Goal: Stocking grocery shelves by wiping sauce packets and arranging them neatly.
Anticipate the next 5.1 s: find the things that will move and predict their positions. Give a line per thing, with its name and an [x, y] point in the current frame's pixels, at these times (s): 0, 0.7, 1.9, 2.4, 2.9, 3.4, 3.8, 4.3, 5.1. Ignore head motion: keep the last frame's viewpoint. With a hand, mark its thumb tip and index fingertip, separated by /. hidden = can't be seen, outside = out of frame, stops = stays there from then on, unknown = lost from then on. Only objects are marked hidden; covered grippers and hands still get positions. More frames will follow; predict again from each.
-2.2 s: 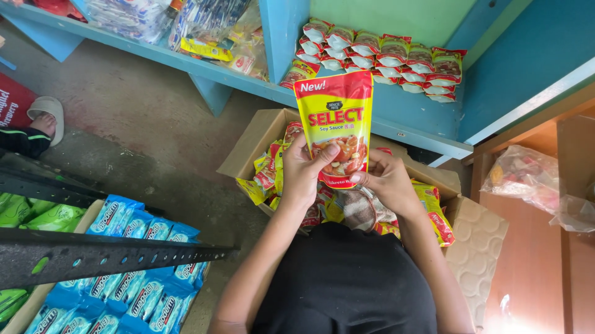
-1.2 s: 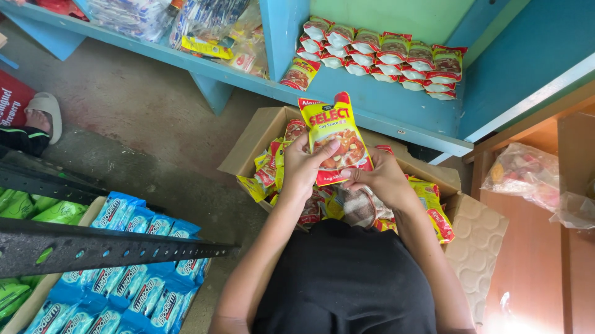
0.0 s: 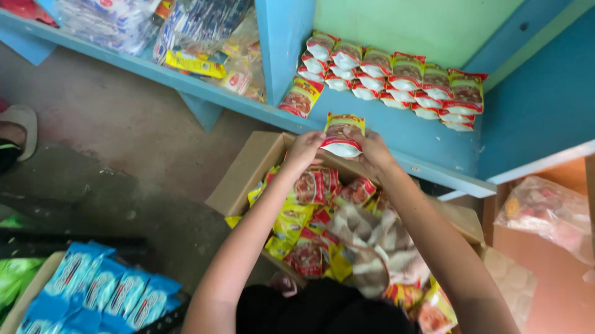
yellow and red Select soy sauce pouch: [344, 135] [331, 97] [329, 100] [329, 100] [329, 101] [323, 104] stops
yellow and red Select soy sauce pouch: [307, 186] [307, 186] [307, 186] [307, 186] [307, 186] [307, 186] [307, 186] [298, 175] [357, 222]
brown and white striped cloth: [377, 249] [377, 249] [377, 249] [377, 249] [377, 249] [377, 249] [377, 249] [360, 230] [469, 238]
left hand: [325, 133]/[324, 134] [317, 114]/[309, 105] [318, 109]/[309, 105] [323, 118]/[319, 107] [339, 130]/[335, 120] [283, 175]/[286, 170] [278, 183]/[268, 185] [287, 170]/[284, 165] [355, 156]/[392, 127]
right hand: [345, 128]/[350, 130] [328, 110]/[338, 98] [319, 117]/[332, 99] [327, 113]/[336, 93] [338, 116]/[341, 97] [386, 213]/[377, 205] [387, 254]/[382, 228] [402, 216]/[401, 219] [555, 210]/[532, 143]

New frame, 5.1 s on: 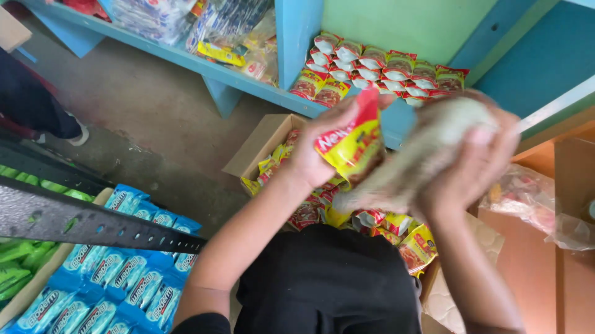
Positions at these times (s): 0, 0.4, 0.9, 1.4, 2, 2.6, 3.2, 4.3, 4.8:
yellow and red Select soy sauce pouch: [353, 139] [355, 160] [353, 172] [334, 175] [340, 139] [354, 154] [349, 168] [354, 166] [343, 140]
brown and white striped cloth: [428, 153] [377, 143] [367, 181] [371, 214] [397, 185] [355, 212] [356, 206] [374, 192] [360, 173]
left hand: [354, 109]/[382, 92] [354, 136]/[380, 121] [350, 149]/[378, 146] [301, 126]/[330, 123] [309, 118]/[357, 112] [340, 126]/[375, 137] [355, 133]/[378, 124] [346, 131]/[375, 142] [324, 138]/[339, 139]
right hand: [480, 131]/[474, 98] [398, 87]/[391, 98] [393, 120]/[390, 131] [355, 203]/[349, 194] [454, 134]/[450, 142] [345, 199]/[338, 190] [359, 171]/[364, 160] [381, 147]/[387, 139] [350, 192]/[340, 178]

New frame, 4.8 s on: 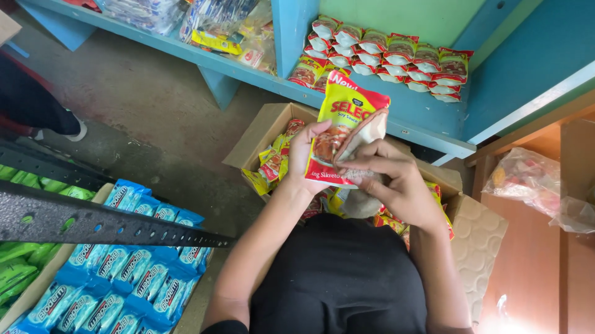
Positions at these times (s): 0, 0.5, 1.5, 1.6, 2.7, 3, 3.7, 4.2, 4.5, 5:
yellow and red Select soy sauce pouch: [344, 128] [343, 128] [312, 122] [314, 121] [301, 111] [305, 114] [312, 117] [309, 112] [295, 109] [301, 112]
brown and white striped cloth: [363, 162] [358, 176] [351, 162] [347, 167] [348, 186] [343, 191] [336, 190] [326, 198] [333, 186] [337, 186]
left hand: [324, 126]/[340, 126] [321, 120]/[340, 118] [310, 117]/[337, 95] [310, 121]/[332, 93] [322, 130]/[310, 84] [323, 131]/[316, 86] [317, 127]/[322, 87] [329, 133]/[330, 84] [306, 121]/[305, 79] [319, 120]/[318, 84]
right hand: [352, 182]/[342, 168] [349, 206]/[340, 204] [347, 164]/[345, 132] [366, 167]/[343, 139] [364, 173]/[342, 159] [371, 170]/[348, 147] [355, 178]/[342, 134] [343, 188]/[318, 160] [363, 173]/[339, 149] [358, 184]/[342, 177]

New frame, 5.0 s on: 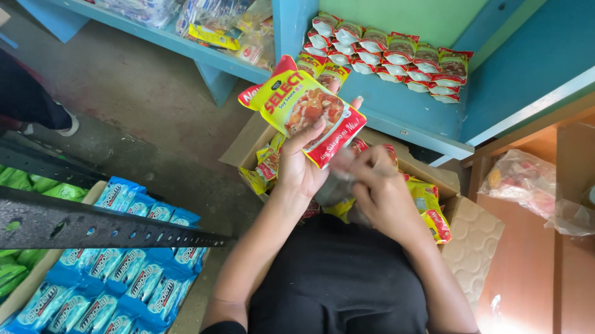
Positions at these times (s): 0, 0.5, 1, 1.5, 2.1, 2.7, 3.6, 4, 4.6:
yellow and red Select soy sauce pouch: [303, 109] [302, 111] [300, 108] [296, 110] [308, 117] [295, 116] [317, 102] [358, 102] [335, 104]
brown and white striped cloth: [338, 186] [343, 185] [340, 189] [367, 183] [344, 174] [344, 183] [391, 165] [358, 128] [361, 118]
left hand: [321, 118]/[321, 82] [325, 121]/[322, 90] [329, 125]/[317, 90] [321, 124]/[310, 91] [334, 127]/[338, 100] [348, 135]/[331, 95] [301, 105]/[317, 102] [300, 107]/[348, 109] [305, 135]/[347, 145]
right hand: [360, 183]/[343, 176] [370, 171]/[353, 148] [361, 180]/[343, 176] [406, 159]/[391, 141] [335, 182]/[384, 119] [333, 177]/[381, 113] [434, 162]/[452, 145] [326, 155]/[320, 119] [328, 153]/[328, 110]

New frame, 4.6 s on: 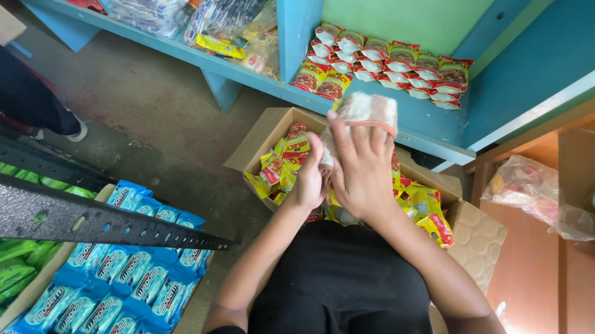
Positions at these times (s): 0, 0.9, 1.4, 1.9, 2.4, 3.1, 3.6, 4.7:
yellow and red Select soy sauce pouch: [338, 109] [349, 148] [347, 151] [319, 132] [304, 116] [301, 123] [344, 126] [332, 133]
brown and white striped cloth: [364, 122] [419, 165] [359, 162] [352, 178] [333, 181] [355, 187] [328, 204] [328, 204]
left hand: [309, 139]/[351, 150] [337, 130]/[351, 125] [325, 134]/[357, 142] [285, 129]/[308, 112] [289, 131]/[303, 113] [266, 126]/[288, 110] [320, 151]/[306, 92] [337, 134]/[331, 129]
right hand: [331, 157]/[332, 115] [441, 157]/[450, 129] [370, 131]/[394, 94] [361, 143]/[355, 163] [326, 161]/[345, 119] [356, 164]/[359, 141] [326, 185]/[345, 133] [348, 168]/[341, 163]

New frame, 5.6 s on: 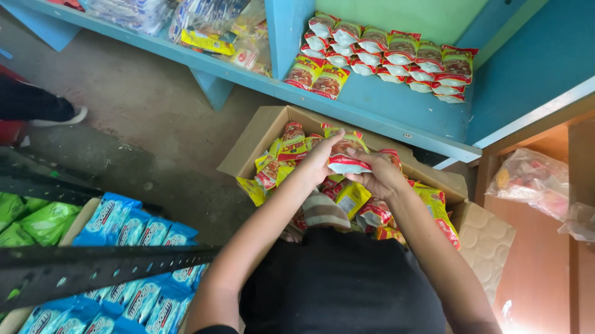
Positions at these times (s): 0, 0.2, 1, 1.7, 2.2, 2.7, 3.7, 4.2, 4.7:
yellow and red Select soy sauce pouch: [348, 152] [357, 145] [359, 97] [360, 97] [359, 93] [357, 101] [357, 101] [357, 101] hidden
brown and white striped cloth: [324, 210] [324, 210] [324, 210] [324, 210] [324, 210] [324, 210] [324, 204] [464, 141] [464, 211]
yellow and red Select soy sauce pouch: [293, 133] [293, 133] [293, 133] [293, 133] [293, 133] [293, 133] [284, 145] [306, 121] [361, 161]
left hand: [344, 127]/[347, 143] [337, 134]/[339, 143] [337, 98]/[335, 84] [343, 104]/[337, 98] [342, 104]/[338, 97] [310, 160]/[312, 150] [277, 151]/[278, 158] [297, 111]/[296, 112] [348, 129]/[357, 139]
right hand: [353, 148]/[349, 155] [361, 137]/[357, 142] [367, 99]/[387, 91] [340, 105]/[349, 96] [341, 108]/[348, 95] [354, 190]/[371, 190] [345, 219]/[341, 217] [529, 133]/[509, 112] [456, 190]/[440, 166]

